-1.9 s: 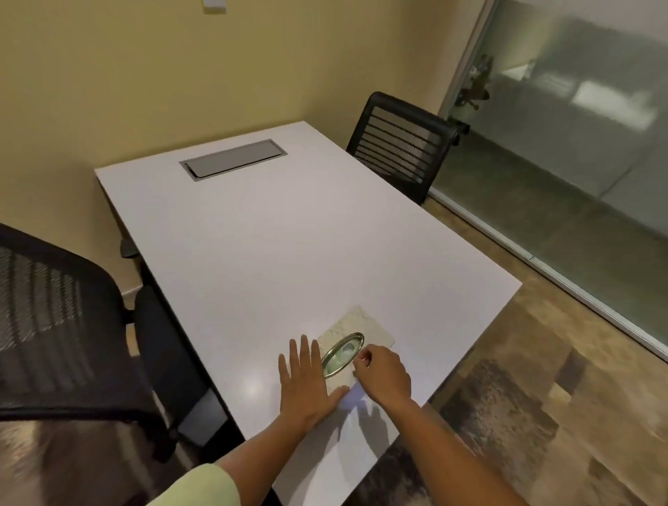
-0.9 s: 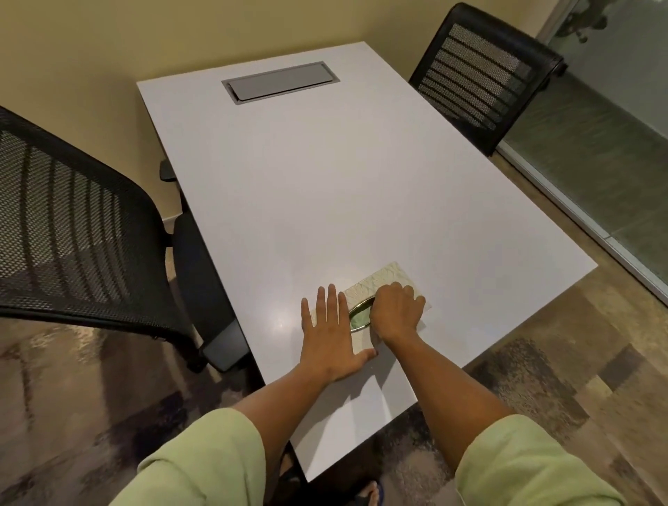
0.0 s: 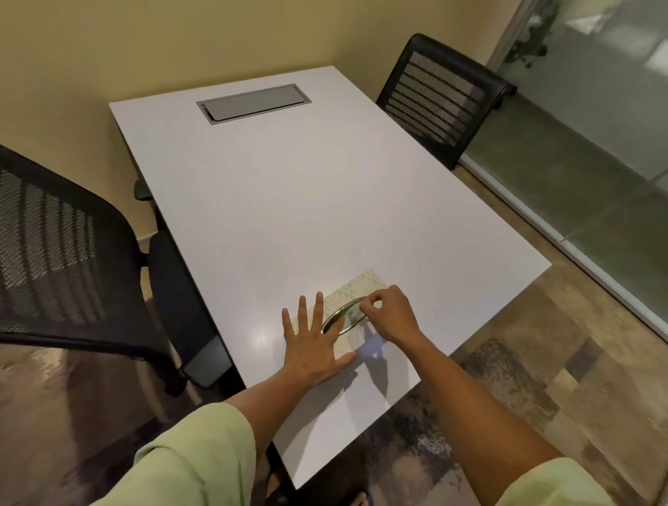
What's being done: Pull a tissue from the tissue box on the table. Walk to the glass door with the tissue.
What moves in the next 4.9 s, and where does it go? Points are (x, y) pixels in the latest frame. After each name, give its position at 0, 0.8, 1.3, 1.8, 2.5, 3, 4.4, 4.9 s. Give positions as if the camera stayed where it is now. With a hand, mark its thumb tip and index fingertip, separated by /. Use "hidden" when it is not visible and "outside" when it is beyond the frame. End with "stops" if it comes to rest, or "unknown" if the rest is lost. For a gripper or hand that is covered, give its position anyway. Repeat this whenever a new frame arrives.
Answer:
white paper tissue: (365, 307) (391, 301) (435, 354) (472, 344) outside outside hidden hidden
left hand: (360, 349)/(343, 304) (355, 336)/(346, 304) (438, 324)/(436, 327) (463, 306)/(464, 317) outside outside unknown
right hand: (363, 305)/(362, 312) (438, 286)/(423, 291) (463, 303)/(450, 315) (520, 328)/(508, 333) outside outside unknown

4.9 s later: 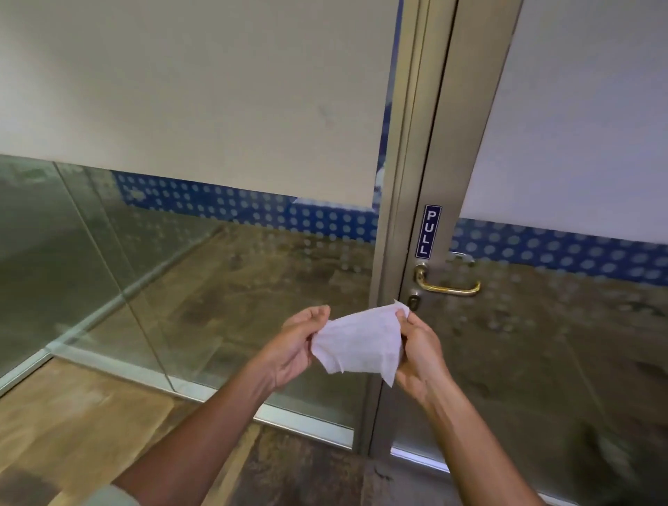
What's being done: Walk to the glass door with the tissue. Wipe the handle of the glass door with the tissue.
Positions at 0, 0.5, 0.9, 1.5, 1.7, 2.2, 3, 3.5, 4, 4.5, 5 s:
white paper tissue: (361, 340) (436, 333) (470, 335) (426, 327) (423, 320) (452, 317) (421, 291) (408, 284) (414, 289) (434, 303) (474, 303)
left hand: (331, 313)/(336, 312) (412, 331)/(411, 309) (448, 315)/(443, 310) (452, 304)/(447, 307) (437, 284)/(432, 285) (415, 243)/(435, 225) (425, 245)/(448, 214) stops
right hand: (392, 310)/(378, 311) (484, 319)/(487, 317) (509, 333)/(497, 334) (439, 326)/(436, 309) (435, 316)/(431, 320) (465, 287)/(455, 306) (420, 265)/(424, 269) (420, 277)/(423, 278) (427, 313)/(435, 280) (457, 307)/(448, 282) (485, 293)/(469, 284)

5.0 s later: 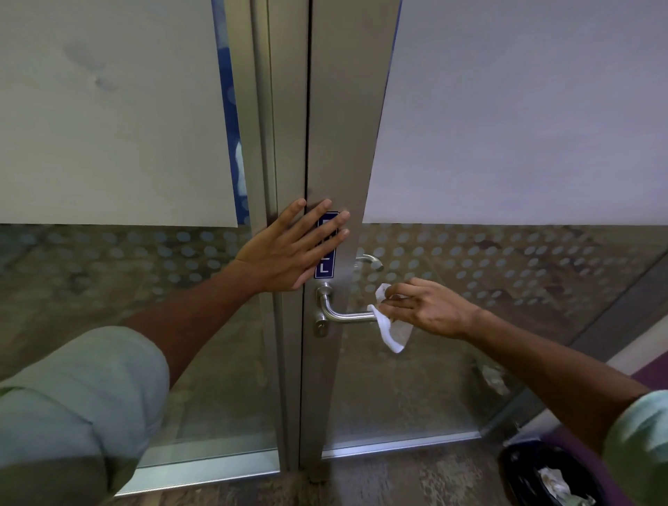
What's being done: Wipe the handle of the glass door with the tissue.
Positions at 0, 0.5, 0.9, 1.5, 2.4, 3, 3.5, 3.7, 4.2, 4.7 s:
white paper tissue: (390, 322) (390, 317) (393, 313) (334, 333) (335, 322) (362, 308) (384, 297) (385, 296) (389, 295) (403, 329)
right hand: (400, 306)/(381, 299) (398, 307)/(385, 297) (399, 307)/(389, 309) (339, 340)/(338, 328) (337, 338)/(338, 314) unknown

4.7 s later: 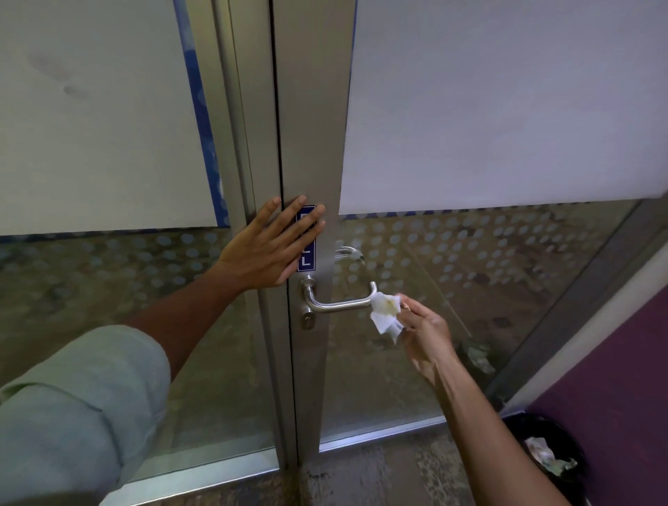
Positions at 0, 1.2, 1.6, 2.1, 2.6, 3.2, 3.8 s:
white paper tissue: (385, 314) (317, 289) (310, 288) (312, 323) (304, 301) (307, 318) (358, 327)
left hand: (303, 255)/(322, 214) (307, 258)/(325, 214) (305, 257)/(322, 213) (305, 257)/(324, 214) (304, 255)/(322, 214) (301, 256)/(320, 213) (336, 304)/(352, 286)
right hand: (392, 313)/(392, 296) (321, 286)/(321, 291) (317, 287)/(322, 286) (316, 321)/(319, 311) (299, 301)/(307, 299) (304, 327)/(303, 315) (349, 342)/(353, 326)

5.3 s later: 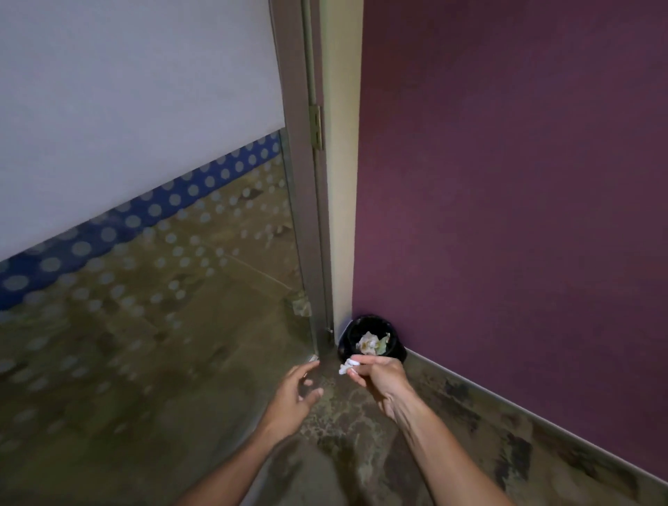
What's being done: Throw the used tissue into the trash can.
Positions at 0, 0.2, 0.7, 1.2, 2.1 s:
white paper tissue: (349, 366) (373, 355) (393, 316) (385, 307) (381, 289)
left hand: (320, 391)/(319, 362) (311, 395)/(312, 377) (293, 375)/(298, 371) (328, 327)/(329, 327) (347, 309)/(345, 308)
right hand: (355, 375)/(349, 363) (375, 369)/(374, 354) (395, 322)/(397, 318) (387, 308)/(388, 308) (383, 291)/(386, 294)

